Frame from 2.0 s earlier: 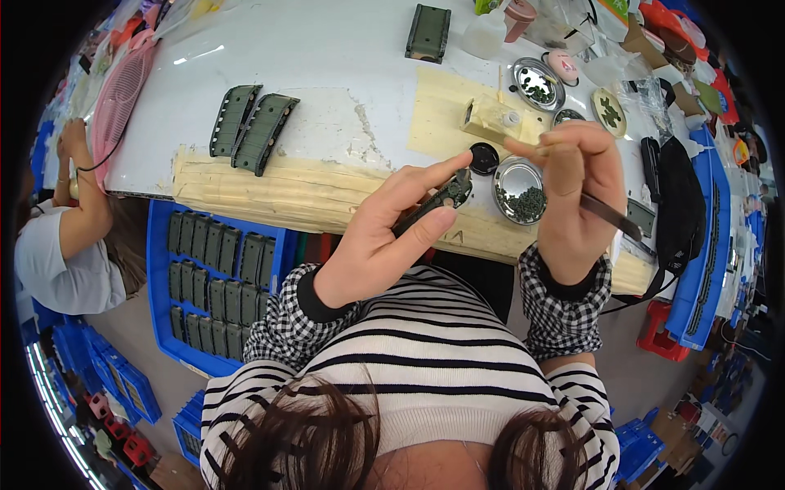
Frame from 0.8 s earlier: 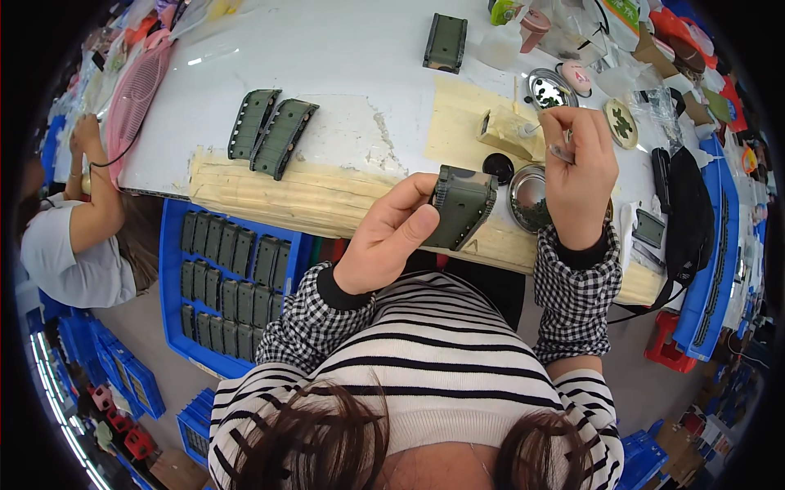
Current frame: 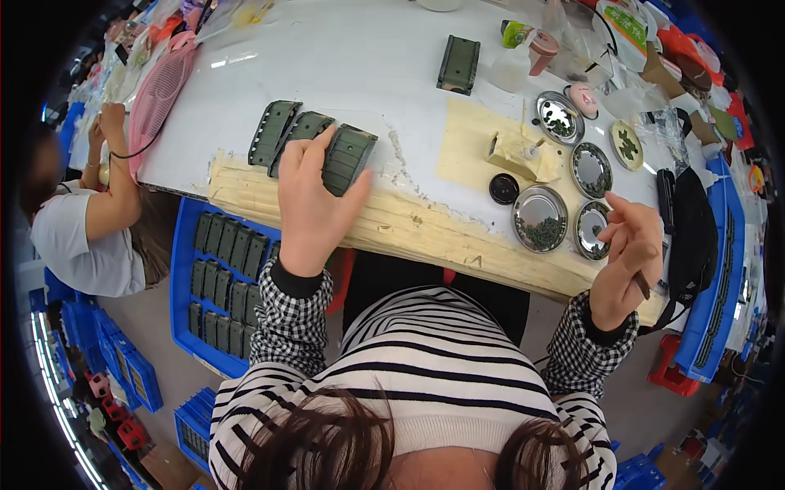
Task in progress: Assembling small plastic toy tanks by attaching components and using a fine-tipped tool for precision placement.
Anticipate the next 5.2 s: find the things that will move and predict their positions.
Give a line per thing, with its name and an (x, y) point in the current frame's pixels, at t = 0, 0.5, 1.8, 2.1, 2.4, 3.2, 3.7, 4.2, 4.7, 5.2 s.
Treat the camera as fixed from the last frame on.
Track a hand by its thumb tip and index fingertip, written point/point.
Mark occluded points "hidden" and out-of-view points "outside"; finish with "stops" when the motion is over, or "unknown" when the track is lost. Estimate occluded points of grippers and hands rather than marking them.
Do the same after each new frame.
green toy tank hull: (347, 159) (331, 147) stops
green toy tank hull: (459, 65) (459, 65) (432, 203) (444, 217) (461, 222) (479, 243) (476, 240) (434, 201) (420, 204) (437, 206)
metal tweezers: (635, 272) (619, 272) (575, 249) (575, 249) (587, 257) (555, 269) (553, 270) (578, 220) (564, 212) (558, 265)
left hand: (359, 171)/(333, 129) (420, 72)/(396, 50) (444, 206)/(438, 158) (457, 228)/(467, 216) (474, 232)/(478, 239) (468, 210)/(475, 244) (467, 212)/(478, 243) (449, 214)/(419, 142) (433, 204)/(438, 172) (439, 196)/(450, 178)
right hand: (659, 248)/(609, 197) (607, 250)/(603, 232) (543, 239)/(543, 229) (542, 237)/(542, 227) (551, 241)/(543, 233) (507, 266)/(505, 238) (502, 264)/(503, 237) (546, 198)/(534, 192) (532, 194)/(525, 192) (524, 253)/(509, 236)

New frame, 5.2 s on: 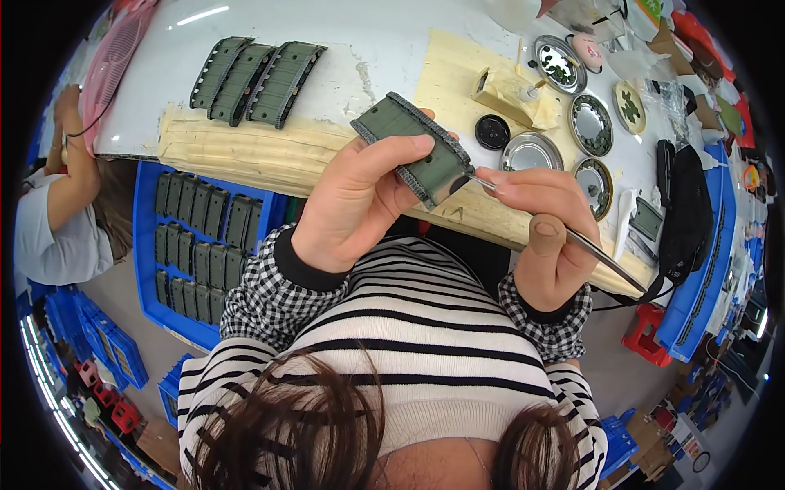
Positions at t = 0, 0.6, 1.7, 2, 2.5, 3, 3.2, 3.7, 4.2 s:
metal tweezers: (562, 229) (554, 231) (536, 252) (538, 257) (536, 264) (535, 267) (536, 269) (537, 268) (598, 209)
left hand: (415, 136)/(429, 116) (413, 140)/(425, 119) (407, 146)/(423, 120) (413, 146)/(427, 118) (419, 148)/(422, 113) (415, 151)/(423, 115) (416, 153)/(424, 115) (414, 152)/(422, 115) (416, 145)/(421, 112)
right hand: (521, 211)/(502, 188) (505, 205)/(493, 188) (489, 226)/(491, 197) (488, 230)/(494, 198) (491, 224)/(497, 196) (493, 225)/(499, 200) (497, 225)/(501, 203) (496, 223)/(501, 199) (572, 182)/(566, 179)

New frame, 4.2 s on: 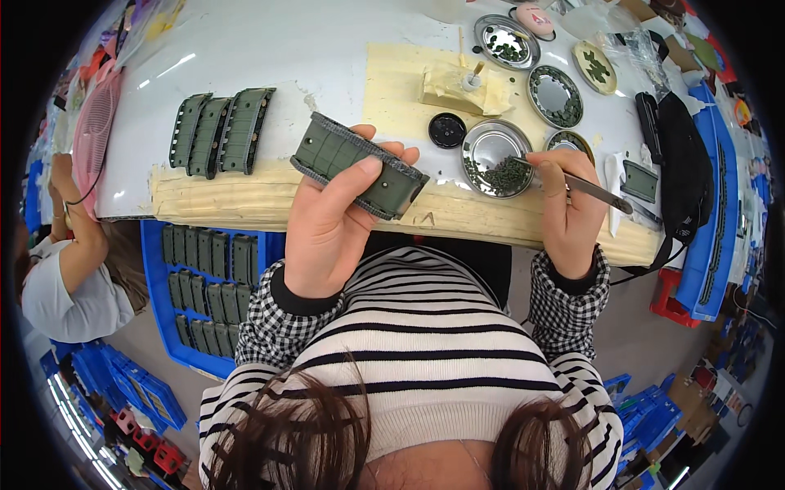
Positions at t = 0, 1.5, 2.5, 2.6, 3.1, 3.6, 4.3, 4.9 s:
green toy tank hull: (359, 165) (436, 202) (423, 192) (422, 193) (372, 155) (371, 150) (383, 152) (383, 150)
metal tweezers: (577, 184) (539, 209) (505, 264) (506, 264) (531, 146) (546, 170) (504, 227) (496, 239)
left hand: (367, 164)/(370, 129) (410, 162)/(426, 202) (413, 169)/(435, 198) (414, 171)/(432, 199) (370, 169)/(374, 103) (351, 152)/(355, 100) (360, 152)/(368, 101) (362, 153)/(365, 98)
right hand: (542, 162)/(537, 160) (496, 201)/(473, 185) (438, 259)/(442, 207) (439, 257)/(442, 206) (489, 128)/(479, 128) (504, 139)/(486, 133) (444, 209)/(433, 191) (434, 225)/(425, 196)

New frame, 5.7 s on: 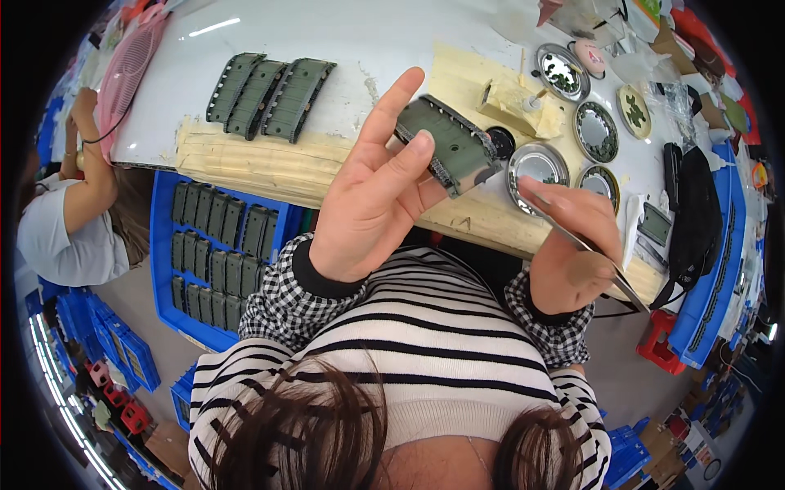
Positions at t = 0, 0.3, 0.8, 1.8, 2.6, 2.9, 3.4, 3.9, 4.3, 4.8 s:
green toy tank hull: (446, 145) (437, 117) (462, 138) (453, 135) (452, 135) (452, 139) (486, 251) (432, 208) (427, 202) (438, 193)
metal tweezers: (583, 245) (572, 227) (532, 172) hidden (563, 266) (566, 260) (550, 255) (592, 160) (603, 123) (600, 128)
left hand: (421, 132)/(428, 80) (374, 92)/(435, 93) (404, 105)/(470, 113) (396, 118)/(426, 87) (398, 119)/(425, 85) (398, 121)/(425, 88) (433, 246)/(478, 178) (400, 166)/(476, 144) (402, 156)/(469, 164) (447, 191)/(451, 165)
right hand: (593, 264)/(550, 194) (550, 203)/(538, 172) (493, 157)/(512, 105) unknown

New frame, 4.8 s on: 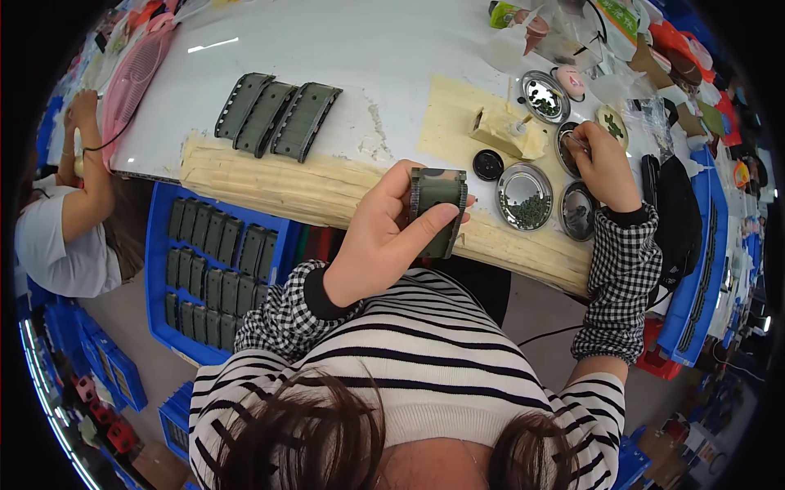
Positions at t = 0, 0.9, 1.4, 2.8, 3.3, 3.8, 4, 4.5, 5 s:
green toy tank hull: (437, 211) (447, 218) (448, 220) (456, 221) (453, 214) (456, 218) (456, 218) (458, 223) (457, 227)
metal tweezers: (580, 147) (584, 263) (553, 261) (505, 275) (542, 266) (526, 279) (527, 281) (537, 281) (555, 278)
left hand: (445, 209)/(448, 186) (453, 220)/(450, 186) (449, 227)/(450, 199) (469, 231)/(467, 199) (459, 223)/(460, 192) (466, 229)/(466, 196) (467, 232)/(467, 198) stops
right hand: (572, 144)/(578, 137) (539, 212)/(541, 196) (505, 214)/(510, 201) (500, 221)/(499, 189) (503, 216)/(505, 182) (489, 224)/(493, 188) (489, 224)/(494, 190) (494, 229)/(504, 191) (510, 230)/(524, 195)

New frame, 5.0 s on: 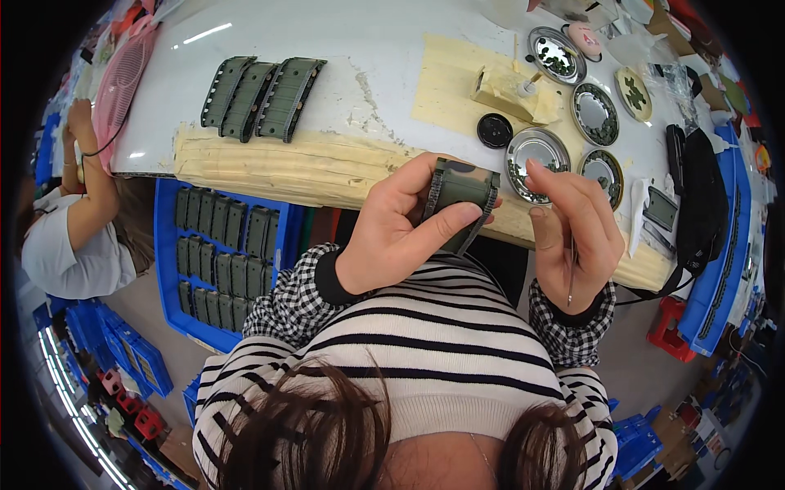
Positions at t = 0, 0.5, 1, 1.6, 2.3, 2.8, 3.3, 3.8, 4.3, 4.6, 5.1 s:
green toy tank hull: (460, 202) (460, 204) (458, 204) (461, 203) (464, 208) (467, 230) (445, 203) (462, 210) (463, 204) (469, 196) (436, 202)
metal tweezers: (572, 263) (642, 212) hidden hidden (622, 242) (558, 247) (524, 271) (539, 252) (517, 270) (555, 228) (580, 113)
left hand: (469, 210)/(473, 173) (471, 207)/(477, 178) (468, 205)/(473, 175) (469, 209)/(472, 175) (476, 208)/(482, 160) (475, 196)/(502, 209) (459, 195)/(472, 168) (463, 221)/(480, 143) (462, 216)/(479, 137) (468, 210)/(480, 138) (423, 142)/(470, 135)
right hand: (520, 206)/(535, 166) (619, 188)/(627, 180) (603, 190)/(604, 176) (609, 186)/(613, 179) (588, 199)/(591, 186) (488, 217)/(493, 198) (489, 211)/(499, 193) (489, 191)/(496, 177) (486, 198)/(486, 178) (514, 177)/(514, 150) (554, 93)/(556, 69)

